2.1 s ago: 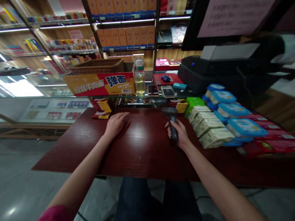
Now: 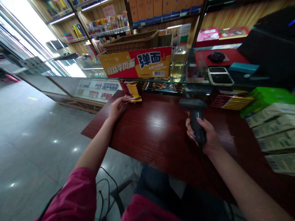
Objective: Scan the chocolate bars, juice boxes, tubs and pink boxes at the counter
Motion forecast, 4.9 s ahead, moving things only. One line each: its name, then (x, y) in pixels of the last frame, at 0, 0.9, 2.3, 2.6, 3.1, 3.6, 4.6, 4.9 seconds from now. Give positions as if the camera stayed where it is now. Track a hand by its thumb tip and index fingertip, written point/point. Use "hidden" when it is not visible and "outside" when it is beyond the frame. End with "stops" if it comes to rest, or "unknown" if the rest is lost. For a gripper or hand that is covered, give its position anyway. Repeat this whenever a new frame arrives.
black handheld barcode scanner: (196, 115) (201, 113) (188, 114) (189, 114) (191, 115) (190, 115) (182, 112) (218, 118)
red and yellow chocolate bar: (234, 94) (234, 94) (170, 98) (171, 99) (169, 100) (138, 91) (129, 96) (129, 95)
left hand: (127, 102)/(129, 101) (126, 104)/(131, 98) (162, 96)/(162, 96) (163, 96)/(163, 97) (162, 96)/(162, 98) (130, 94)/(133, 91) (124, 104)/(129, 96) (124, 104)/(129, 95)
right hand: (195, 118)/(189, 116) (199, 117)/(195, 116) (187, 117)/(186, 117) (187, 118)/(186, 118) (190, 118)/(188, 118) (190, 119)/(188, 119) (181, 114)/(178, 113) (217, 122)/(213, 121)

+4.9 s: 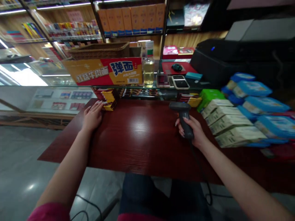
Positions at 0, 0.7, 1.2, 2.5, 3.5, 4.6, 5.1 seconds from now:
black handheld barcode scanner: (183, 115) (205, 111) (173, 114) (158, 114) (177, 110) (174, 114) (163, 114)
red and yellow chocolate bar: (190, 96) (192, 96) (144, 107) (109, 96) (103, 102) stops
red and yellow chocolate bar: hidden hidden (190, 95) (190, 95) (190, 95) (154, 104) (150, 105)
left hand: (100, 113)/(106, 103) (183, 100)/(187, 97) (139, 105)/(139, 104) (101, 100)/(103, 94) (117, 111)/(121, 104) (146, 104)/(147, 102) (144, 103)/(146, 102)
right hand: (183, 118)/(181, 118) (200, 115)/(202, 114) (168, 121)/(170, 117) (152, 118)/(155, 115) (170, 115)/(174, 113) (169, 120)/(167, 117) (158, 117)/(158, 115)

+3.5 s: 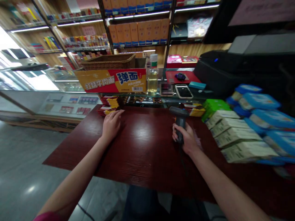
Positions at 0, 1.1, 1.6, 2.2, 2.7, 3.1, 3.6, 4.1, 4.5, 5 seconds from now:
black handheld barcode scanner: (180, 120) (177, 124) (166, 123) (168, 125) (167, 125) (168, 125) (202, 124) (211, 124) (203, 127) (154, 123)
red and yellow chocolate bar: (193, 106) (157, 112) (154, 113) (135, 104) (109, 108) (111, 109) (108, 107) stops
red and yellow chocolate bar: hidden (193, 107) (193, 107) (193, 107) (193, 107) (193, 107) (192, 107) (192, 107) (174, 108) (143, 109)
left hand: (120, 118)/(125, 111) (149, 111)/(150, 110) (147, 111)/(149, 110) (126, 109)/(128, 106) (99, 115)/(103, 110) (103, 120)/(109, 109) (138, 120)/(144, 111) (181, 114)/(189, 110) (164, 110)/(166, 107) (136, 112)/(137, 110)
right hand: (173, 125)/(177, 123) (172, 130)/(170, 126) (161, 126)/(161, 124) (162, 128)/(162, 124) (161, 129)/(163, 126) (162, 129)/(162, 127) (193, 127)/(197, 124) (205, 125)/(202, 122) (197, 127)/(192, 125) (148, 126)/(149, 124)

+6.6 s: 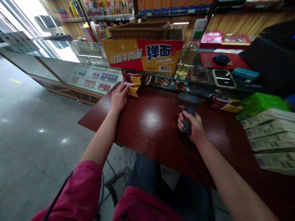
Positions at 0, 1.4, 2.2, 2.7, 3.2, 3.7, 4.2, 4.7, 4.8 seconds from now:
black handheld barcode scanner: (189, 109) (231, 125) (196, 112) (170, 105) (165, 107) (193, 112) (247, 127) (239, 127) (221, 123)
red and yellow chocolate bar: (226, 101) (193, 101) (178, 93) (135, 85) (132, 83) stops
red and yellow chocolate bar: hidden (228, 102) (228, 102) (228, 102) (228, 102) (228, 102) (228, 102) (199, 102) (186, 103)
left hand: (126, 96)/(132, 85) (182, 99)/(183, 97) (169, 93)/(172, 91) (126, 88)/(129, 85) (125, 90)/(128, 80) (133, 95)/(139, 83) (210, 109)/(223, 99) (191, 97)/(193, 98) (180, 97)/(180, 99)
right hand: (183, 112)/(183, 109) (224, 127)/(217, 122) (189, 114)/(188, 111) (164, 107)/(163, 105) (160, 108)/(159, 106) (186, 113)/(187, 111) (241, 125)/(235, 122) (232, 127)/(223, 122) (217, 124)/(209, 121)

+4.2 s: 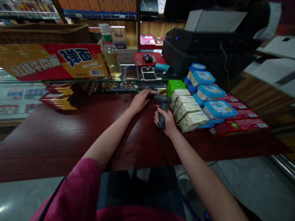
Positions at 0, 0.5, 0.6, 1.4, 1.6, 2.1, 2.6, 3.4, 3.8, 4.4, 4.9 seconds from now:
black handheld barcode scanner: (163, 108) (156, 110) (144, 112) (129, 111) (131, 110) (106, 114) (111, 112) (162, 105) (166, 103) (120, 107) (118, 107)
red and yellow chocolate bar: (157, 91) (138, 97) (128, 101) (120, 103) (103, 92) (60, 97) (62, 96) (55, 94) stops
red and yellow chocolate bar: hidden hidden (156, 93) (156, 93) (156, 93) (156, 93) (156, 93) (156, 93) (155, 94) (110, 99) (108, 97)
left hand: (148, 101)/(153, 90) (128, 95)/(131, 95) (118, 98)/(121, 99) (109, 103)/(111, 101) (91, 98)/(95, 94) (44, 105)/(48, 99) (55, 109)/(59, 96) (136, 104)/(139, 93) (148, 96)/(152, 93) (102, 99)/(106, 99) (101, 99)/(105, 98)
right hand: (157, 108)/(158, 106) (150, 112)/(149, 110) (139, 115)/(139, 113) (122, 114)/(125, 112) (125, 113)/(127, 111) (98, 118)/(103, 115) (105, 115)/(107, 113) (156, 104)/(158, 104) (160, 101)/(160, 101) (113, 111)/(116, 109) (111, 110)/(114, 109)

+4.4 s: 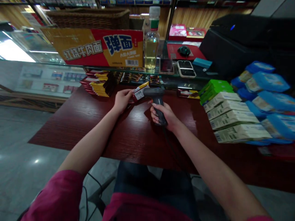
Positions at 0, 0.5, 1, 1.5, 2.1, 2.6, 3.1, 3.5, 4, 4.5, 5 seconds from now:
black handheld barcode scanner: (158, 102) (154, 102) (155, 103) (155, 104) (187, 104) (204, 109) (203, 111) (196, 114) (182, 111) (142, 108) (147, 107)
red and yellow chocolate bar: (141, 91) (139, 90) (98, 75) (93, 78) (94, 79) (94, 79) (94, 79) (94, 79) (94, 79) hidden hidden
red and yellow chocolate bar: (189, 94) (189, 94) (189, 94) (189, 94) (190, 95) (192, 96) (178, 98) (176, 99) (151, 97) (90, 80) (92, 77)
left hand: (134, 91)/(136, 91) (133, 90)/(135, 90) (88, 84)/(92, 78) (83, 89)/(85, 80) (128, 97)/(132, 85) (181, 98)/(184, 93) (166, 91)/(166, 95) (167, 91)/(167, 97) (137, 98)/(142, 96) (82, 86)/(85, 79) (92, 90)/(94, 77)
right hand: (152, 105)/(151, 104) (148, 103)/(148, 102) (149, 104)/(149, 104) (150, 105)/(149, 104) (181, 105)/(182, 103) (198, 108)/(195, 106) (198, 113)/(192, 110) (190, 116)/(186, 113) (176, 114)/(173, 111) (137, 110)/(136, 109) (144, 108)/(142, 107)

